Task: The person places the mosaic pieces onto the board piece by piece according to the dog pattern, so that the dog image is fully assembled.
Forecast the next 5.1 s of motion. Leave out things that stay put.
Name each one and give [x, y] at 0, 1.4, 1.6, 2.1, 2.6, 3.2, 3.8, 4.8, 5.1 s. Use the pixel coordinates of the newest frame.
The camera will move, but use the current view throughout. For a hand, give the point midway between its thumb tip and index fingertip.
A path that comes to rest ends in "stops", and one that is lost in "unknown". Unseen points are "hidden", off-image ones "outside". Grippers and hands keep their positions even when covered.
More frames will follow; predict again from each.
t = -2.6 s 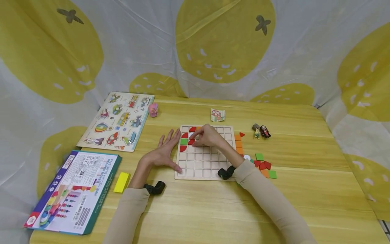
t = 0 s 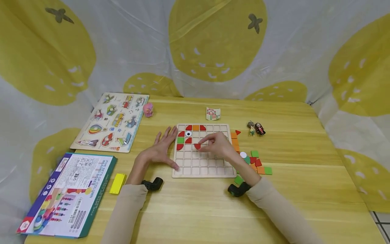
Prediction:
red quarter-circle tile: [197, 146] [188, 147] stops
orange square tile: [235, 142] [235, 142] [235, 142] [241, 144] [229, 141] [196, 146] stops
right hand: [196, 148] [233, 143] [233, 142] [240, 146] [226, 142] [192, 147] [192, 147] [234, 149] [234, 155]

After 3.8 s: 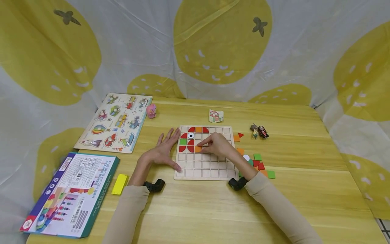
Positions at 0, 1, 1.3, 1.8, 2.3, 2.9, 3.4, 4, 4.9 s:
red quarter-circle tile: [239, 158] [239, 158] [240, 157] [240, 153] [240, 150] [235, 145] [205, 142] stops
orange square tile: [240, 151] [240, 151] [239, 150] [243, 143] stops
right hand: [195, 149] [237, 152] [237, 158] [237, 155] [239, 149] [230, 147] [201, 144] [201, 144] [251, 159]

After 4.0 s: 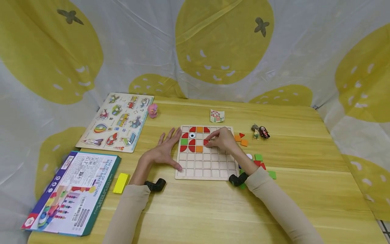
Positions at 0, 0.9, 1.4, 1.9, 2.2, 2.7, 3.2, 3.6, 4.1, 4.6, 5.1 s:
red quarter-circle tile: [258, 163] [257, 163] [255, 160] [254, 159] [251, 154] [207, 149] stops
right hand: [202, 143] [252, 159] [250, 160] [251, 161] [246, 157] [203, 150] [202, 150] [203, 150] [202, 150] [206, 146] [248, 149]

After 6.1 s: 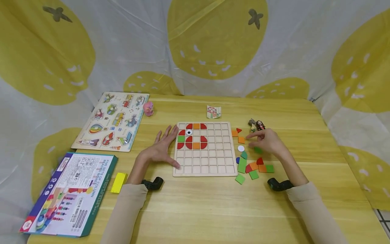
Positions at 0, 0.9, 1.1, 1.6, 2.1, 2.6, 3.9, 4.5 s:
red quarter-circle tile: [260, 161] [257, 156] [257, 155] [254, 153] [211, 132] stops
right hand: [244, 142] [257, 158] [254, 157] [248, 155] [208, 132] [206, 133] [234, 148] [234, 146]

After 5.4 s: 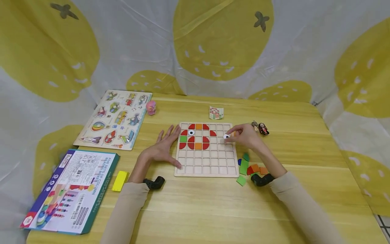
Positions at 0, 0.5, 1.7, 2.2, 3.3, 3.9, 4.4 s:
round white eye tile: [227, 136] [206, 133] stops
green square tile: [260, 148] [260, 148] [260, 148] [260, 148] [236, 142] [216, 140] [214, 140]
right hand: [222, 139] [202, 134] [201, 132] [235, 137] [231, 144] [211, 140] [218, 138]

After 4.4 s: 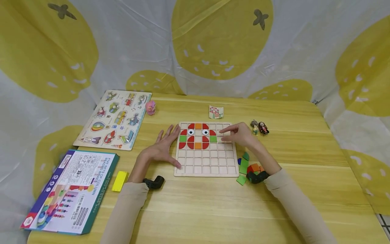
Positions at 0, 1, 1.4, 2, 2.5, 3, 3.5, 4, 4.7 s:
red quarter-circle tile: [249, 169] [250, 170] [252, 159] [251, 157] [250, 156] [241, 148] [214, 146] stops
orange square tile: [255, 167] [258, 160] [259, 157] [258, 155] [258, 155] [258, 155] [258, 155] [258, 155] hidden
right hand: [218, 137] [247, 166] [250, 160] [250, 158] [248, 159] [237, 151] [211, 147] [213, 146] [242, 157]

